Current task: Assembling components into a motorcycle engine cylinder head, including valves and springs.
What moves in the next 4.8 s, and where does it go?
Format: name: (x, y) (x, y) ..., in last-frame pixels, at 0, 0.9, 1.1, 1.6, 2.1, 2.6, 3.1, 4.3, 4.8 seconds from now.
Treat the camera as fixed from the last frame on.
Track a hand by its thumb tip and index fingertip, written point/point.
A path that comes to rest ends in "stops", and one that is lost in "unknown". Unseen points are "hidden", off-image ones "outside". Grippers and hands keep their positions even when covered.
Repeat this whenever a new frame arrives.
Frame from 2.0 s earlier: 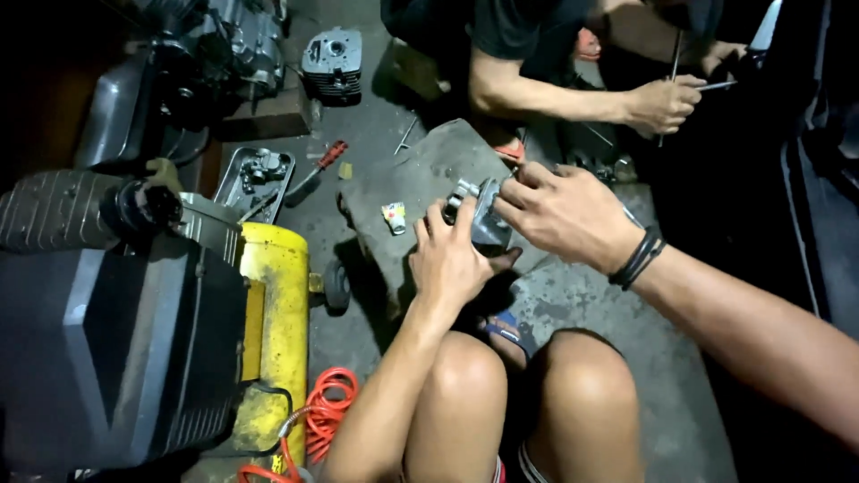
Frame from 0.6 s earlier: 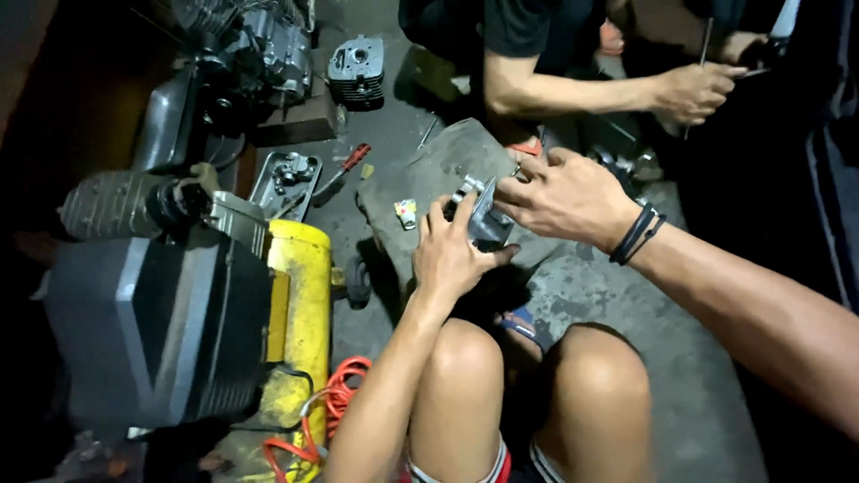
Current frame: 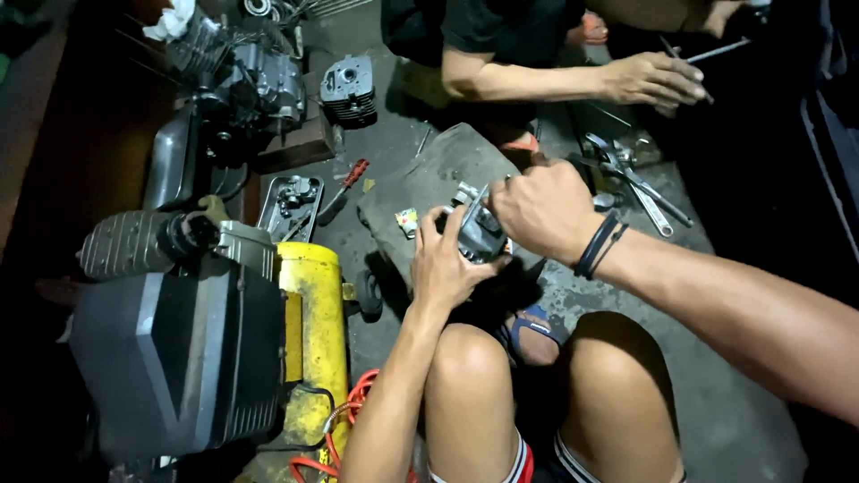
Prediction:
left hand: (510, 264)/(465, 208) (488, 265)/(474, 212) (500, 271)/(486, 214) (505, 264)/(487, 213) (504, 253)/(475, 204) (503, 254)/(450, 206) (478, 257)/(464, 207) (503, 256)/(460, 214) (505, 259)/(461, 215)
right hand: (508, 194)/(512, 196) (523, 203)/(531, 207) (520, 214)/(543, 218) (524, 222)/(518, 222) (529, 214)/(534, 216) (500, 208)/(497, 209) (500, 220)/(519, 225) (510, 205)/(531, 217) (508, 201)/(510, 202)

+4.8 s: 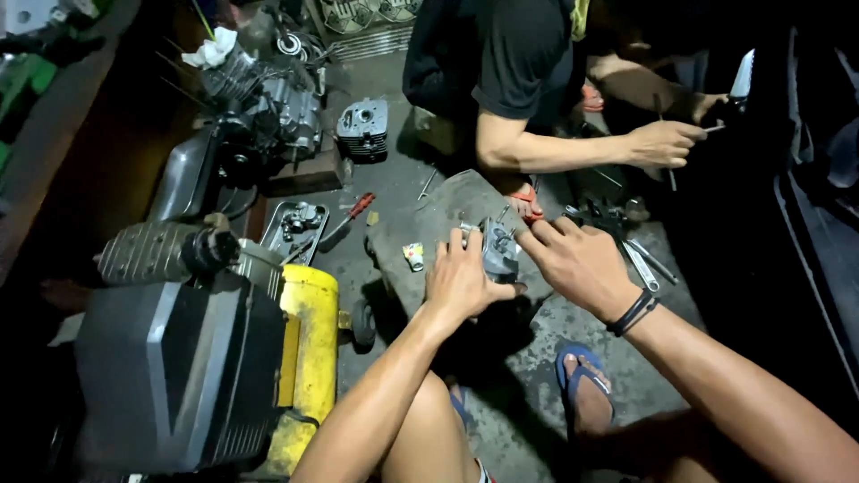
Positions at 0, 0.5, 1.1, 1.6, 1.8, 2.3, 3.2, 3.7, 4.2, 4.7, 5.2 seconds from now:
right hand: (530, 239)/(531, 240) (515, 232)/(528, 241) (528, 242)/(542, 239) (530, 245)/(547, 258) (523, 244)/(546, 267) (530, 234)/(536, 235) (524, 241)/(533, 241) (526, 237)/(545, 250) (524, 239)/(533, 243) (521, 242)/(546, 263) (529, 226)/(541, 240)

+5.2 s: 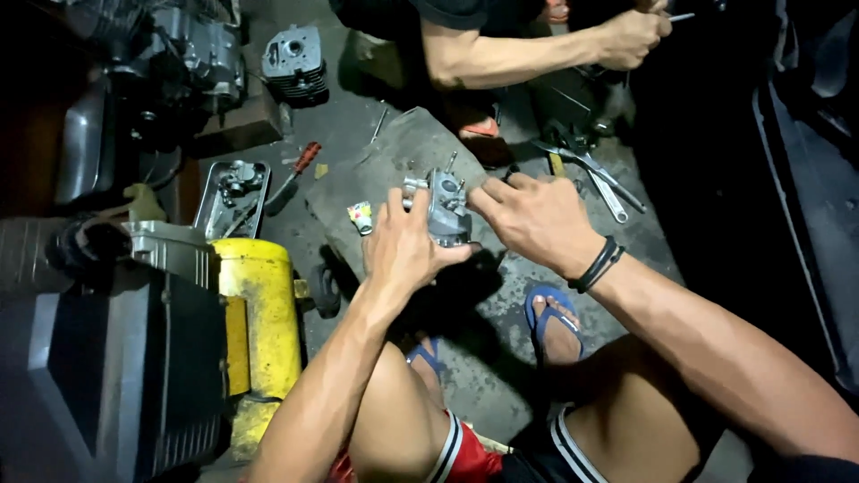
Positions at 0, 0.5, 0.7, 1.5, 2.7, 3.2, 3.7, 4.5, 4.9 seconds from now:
right hand: (478, 188)/(494, 204) (472, 205)/(501, 233) (478, 209)/(493, 211) (474, 203)/(491, 215) (473, 204)/(500, 217) (472, 205)/(481, 205) (475, 203)/(499, 215) (472, 197)/(489, 203) (476, 203)/(499, 225)

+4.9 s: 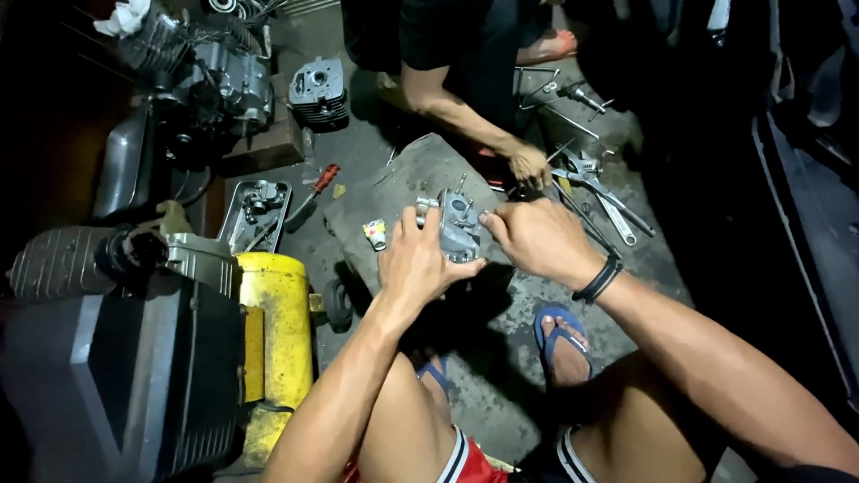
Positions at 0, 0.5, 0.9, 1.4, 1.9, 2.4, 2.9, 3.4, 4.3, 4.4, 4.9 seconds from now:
right hand: (488, 218)/(510, 239) (493, 220)/(497, 225) (486, 221)/(510, 239) (485, 211)/(492, 216) (488, 206)/(498, 228) (483, 212)/(501, 217) (486, 217)/(502, 218) (468, 211)/(489, 218) (477, 206)/(493, 215) (475, 208)/(494, 215) (484, 216)/(496, 204)

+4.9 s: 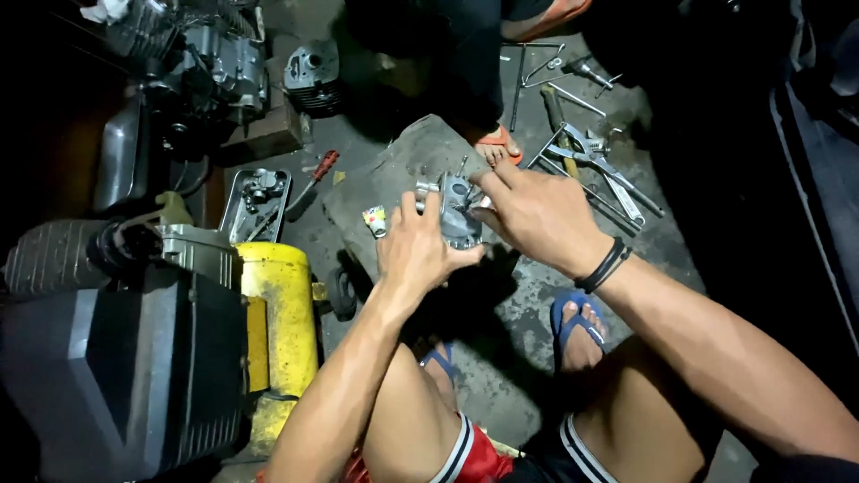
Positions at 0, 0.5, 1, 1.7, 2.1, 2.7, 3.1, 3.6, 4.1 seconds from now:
right hand: (482, 203)/(493, 191) (480, 202)/(500, 207) (473, 204)/(483, 195) (474, 202)/(499, 210) (481, 212)/(495, 205) (473, 201)/(483, 208) (467, 195)/(488, 201) (470, 195)/(488, 202) (470, 184)/(481, 192)

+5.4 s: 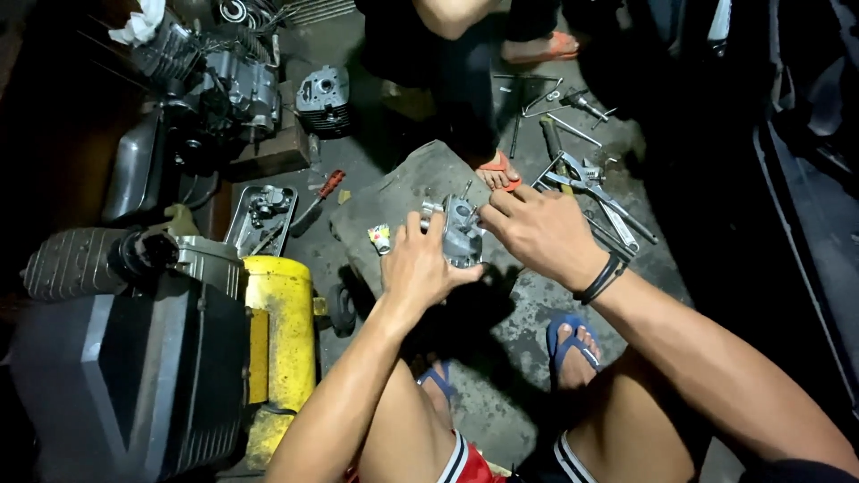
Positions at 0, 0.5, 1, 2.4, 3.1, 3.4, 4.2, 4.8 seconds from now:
silver finned cylinder head with studs: (456, 232) (455, 233) (457, 232) (426, 266) (462, 286) (460, 280) (414, 251) (426, 263)
thin metal engine valve: (476, 220) (478, 225) hidden (509, 228) (547, 260) (551, 257) (489, 215) (486, 240)
left hand: (480, 272)/(439, 224) (485, 269)/(439, 227) (487, 275)/(440, 228) (433, 310)/(414, 252) (465, 328)/(472, 317) (467, 333)/(466, 302) (423, 292)/(405, 243) (412, 301)/(418, 256)
right hand: (483, 215)/(502, 220) (487, 226)/(499, 222) (476, 219)/(490, 225) (514, 235)/(515, 221) (562, 267)/(576, 253) (571, 263)/(583, 248) (495, 224)/(499, 203) (487, 256)/(494, 242)

